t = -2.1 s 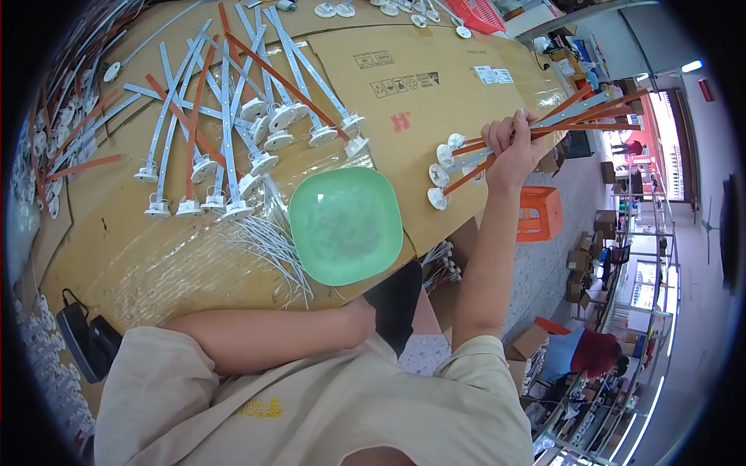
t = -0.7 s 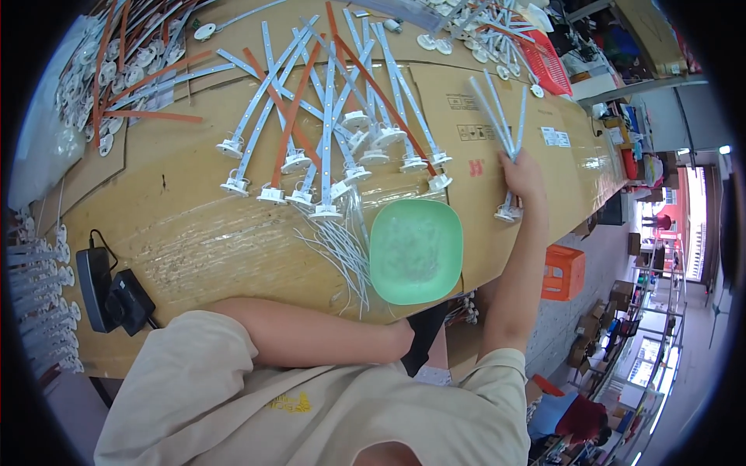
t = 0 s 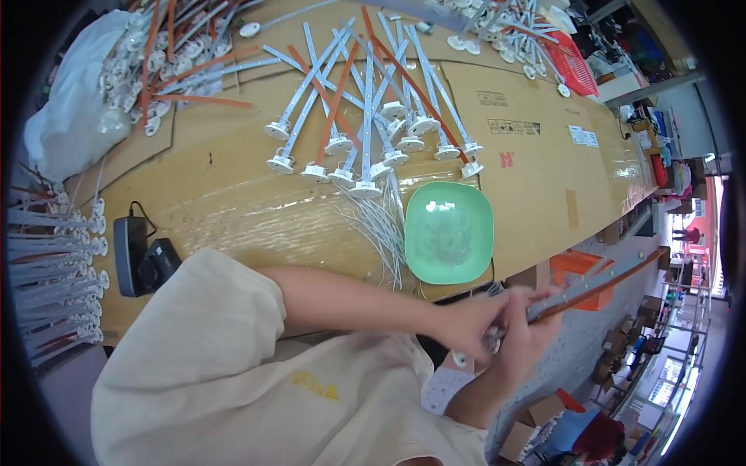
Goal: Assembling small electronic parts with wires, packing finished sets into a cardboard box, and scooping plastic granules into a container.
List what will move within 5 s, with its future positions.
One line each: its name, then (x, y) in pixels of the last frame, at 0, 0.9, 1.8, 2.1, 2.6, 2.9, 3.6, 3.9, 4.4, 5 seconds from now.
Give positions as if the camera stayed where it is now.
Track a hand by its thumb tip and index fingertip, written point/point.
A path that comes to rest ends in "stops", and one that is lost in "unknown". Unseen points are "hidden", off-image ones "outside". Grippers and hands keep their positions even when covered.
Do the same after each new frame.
bundle of LED strips with white round bases: (548, 306) (188, 264) (237, 244) (242, 249) (248, 254) (235, 249) (199, 242) (216, 244) (175, 261) (100, 295)
left hand: (496, 359)/(528, 294) (265, 260)/(256, 251) (305, 279)/(297, 280) (304, 278)/(297, 280) (311, 282)/(304, 280) (298, 268)/(293, 271) (257, 231)/(258, 222) (238, 248)/(223, 184) (224, 254)/(169, 184) (265, 255)/(265, 225)
right hand: (518, 289)/(537, 286) (376, 87)/(399, 81) (422, 94)/(431, 98) (444, 81)/(441, 78) (411, 98)/(436, 96) (461, 86)/(462, 80) (288, 244)/(293, 230) (245, 264)/(250, 224) (253, 316)/(281, 220) unknown

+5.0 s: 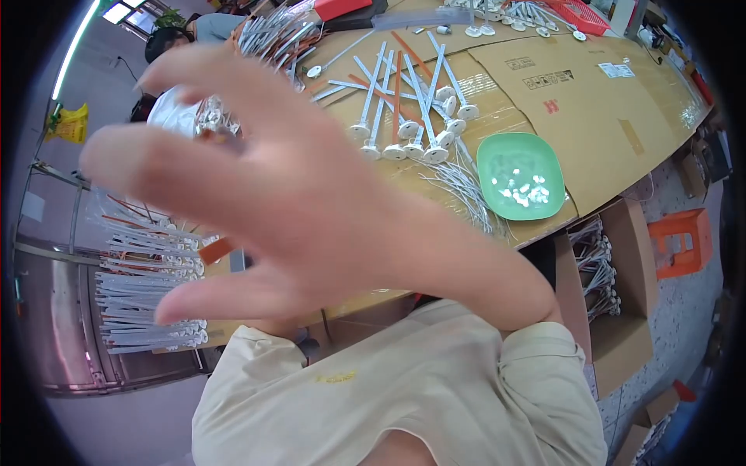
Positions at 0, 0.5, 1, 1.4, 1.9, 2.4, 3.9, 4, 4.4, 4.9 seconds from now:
bundle of LED strips with white round bases: (218, 248) (298, 171) (235, 137) (321, 187) (348, 214) (286, 154) (313, 178) (313, 174) (322, 186) (310, 172)
white twist tie: hidden hidden hidden hidden hidden hidden hidden (460, 174) (390, 119) (369, 147)
left hand: (366, 212)/(364, 191) (339, 174)/(327, 161) (316, 128)/(283, 88) (301, 133)/(283, 85) (306, 166)/(301, 123) (294, 120)/(311, 131) (349, 169)/(368, 134) (348, 169)/(367, 133) (363, 191)/(348, 113) (338, 159)/(376, 159)
right hand: (200, 237)/(188, 176) (374, 177)/(389, 89) (195, 159)/(179, 119) (211, 148)/(228, 121) (237, 184)/(261, 162) (342, 194)/(340, 122) (470, 186)/(465, 177) (469, 180)/(463, 168) (408, 118)/(404, 112) (375, 162)/(369, 138)

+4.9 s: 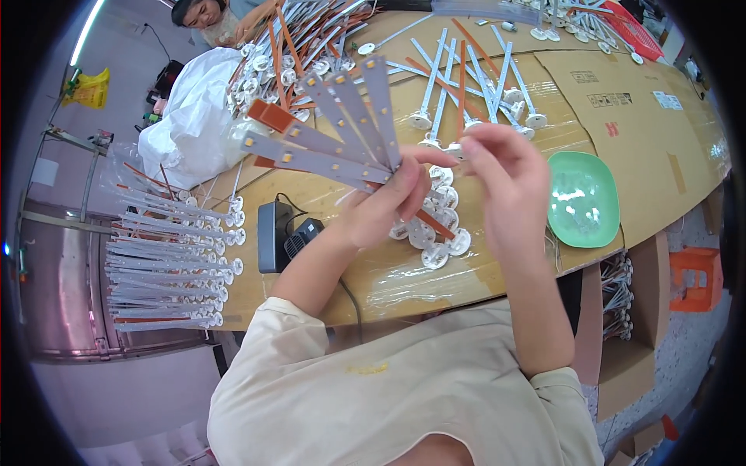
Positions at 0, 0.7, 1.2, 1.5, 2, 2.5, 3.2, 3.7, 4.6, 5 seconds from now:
bundle of LED strips with white round bases: (373, 169) (379, 178) (367, 179) (358, 161) (359, 162) (362, 157) (359, 155) (370, 160) (352, 175) (349, 180)
white twist tie: (449, 149) (384, 203) (401, 209) (402, 192) (398, 193) (394, 189) (372, 182) (382, 185) (366, 198) (361, 206)
left hand: (411, 159)/(450, 163) (416, 221)/(419, 187) (390, 193)/(389, 211) (386, 151)/(398, 152) (390, 145)/(398, 176) (383, 142)/(409, 177) (331, 149)/(388, 123) (320, 143)/(408, 148) (279, 178)/(370, 133) (291, 161)/(390, 138)
right hand: (454, 168)/(450, 139) (389, 225)/(391, 210) (445, 159)/(444, 130) (414, 196)/(429, 201) (405, 202)/(409, 201) (429, 189)/(417, 170) (396, 193)/(402, 182) (410, 190)/(413, 173) (389, 200)/(400, 172) (413, 220)/(401, 205)

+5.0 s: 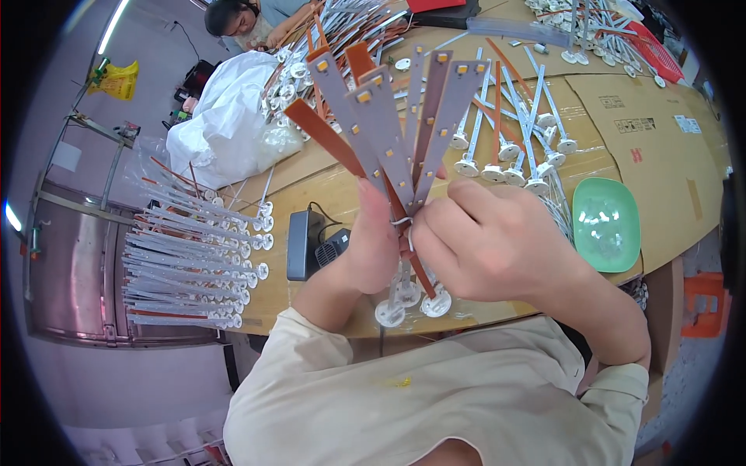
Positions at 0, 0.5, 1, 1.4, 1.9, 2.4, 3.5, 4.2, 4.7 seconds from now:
bundle of LED strips with white round bases: (400, 198) (422, 214) (399, 185) (397, 182) (404, 177) (418, 172) (411, 187) (417, 205) (423, 201)
white twist tie: (406, 224) (394, 216) (404, 215) (398, 206) hidden hidden hidden (411, 231) (414, 222)
left hand: (349, 176)/(436, 159) (413, 215)/(395, 149) (346, 163)/(439, 162) (355, 169)/(428, 157) (378, 184)/(408, 134) (394, 177)/(430, 145) (389, 183)/(437, 152) (359, 193)/(435, 161) (367, 169)/(460, 162)
right hand: (454, 240)/(445, 225) (406, 245)/(413, 243) (439, 215)/(445, 196) (430, 222)/(417, 195) (424, 201)/(429, 190) (441, 209)/(440, 195) (428, 230)/(425, 203) (429, 242)/(426, 217) (453, 240)/(440, 226)

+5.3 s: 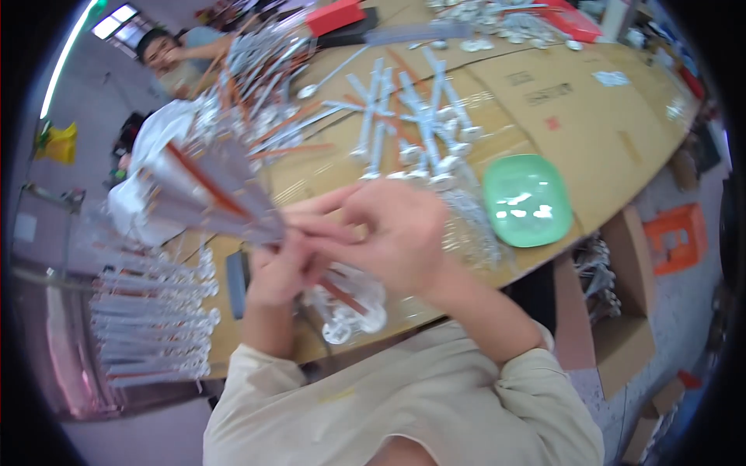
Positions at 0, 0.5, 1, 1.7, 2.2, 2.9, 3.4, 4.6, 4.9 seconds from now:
bundle of LED strips with white round bases: (266, 231) (315, 152) (615, 77) (604, 75) stops
bundle of LED strips with white round bases: (408, 116) (408, 116) (408, 116) (374, 114) (405, 122) (451, 53) (402, 104) (300, 213) (295, 210)
left hand: (286, 227)/(342, 236) (383, 83)/(393, 59) (422, 211)/(421, 199) (413, 236)/(406, 235) (416, 237)/(410, 237) (415, 227)/(408, 218) (376, 217)/(370, 181) (362, 204)/(361, 191) (358, 197)/(357, 185)
right hand: (318, 238)/(333, 213) (376, 175)/(372, 97) (601, 76)/(614, 75) (383, 142)/(423, 130) (422, 108)/(423, 106) (455, 26)/(463, 29) (429, 27)/(414, 42) (478, 102)/(488, 99) (482, 83)/(481, 89)

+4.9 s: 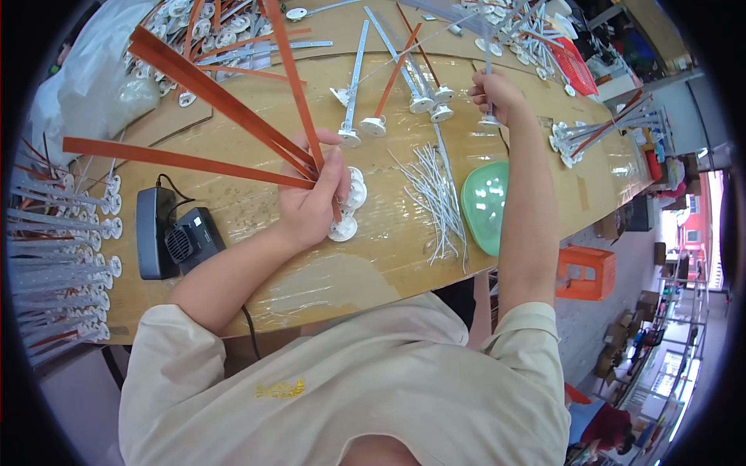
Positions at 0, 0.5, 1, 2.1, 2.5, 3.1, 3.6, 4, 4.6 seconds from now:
bundle of LED strips with white round bases: (291, 157) (275, 161) (274, 154) (272, 149) (274, 148) (273, 158) (342, 230) (332, 265) (310, 280)
left hand: (335, 153)/(337, 139) (345, 161)/(342, 173) (336, 151)/(334, 184) (345, 154)/(340, 180) (346, 155)/(341, 181) (297, 126)/(303, 167) (338, 195)/(311, 96) (325, 159)/(321, 144) (317, 176)/(292, 161)
right hand: (482, 82)/(478, 86) (370, 209)/(360, 189) (416, 49)/(442, 56) (366, 59)/(407, 75) (388, 75)/(404, 83) (467, 92)/(455, 96) (313, 191)/(308, 154) (365, 200)/(351, 157) (360, 232)/(350, 174)

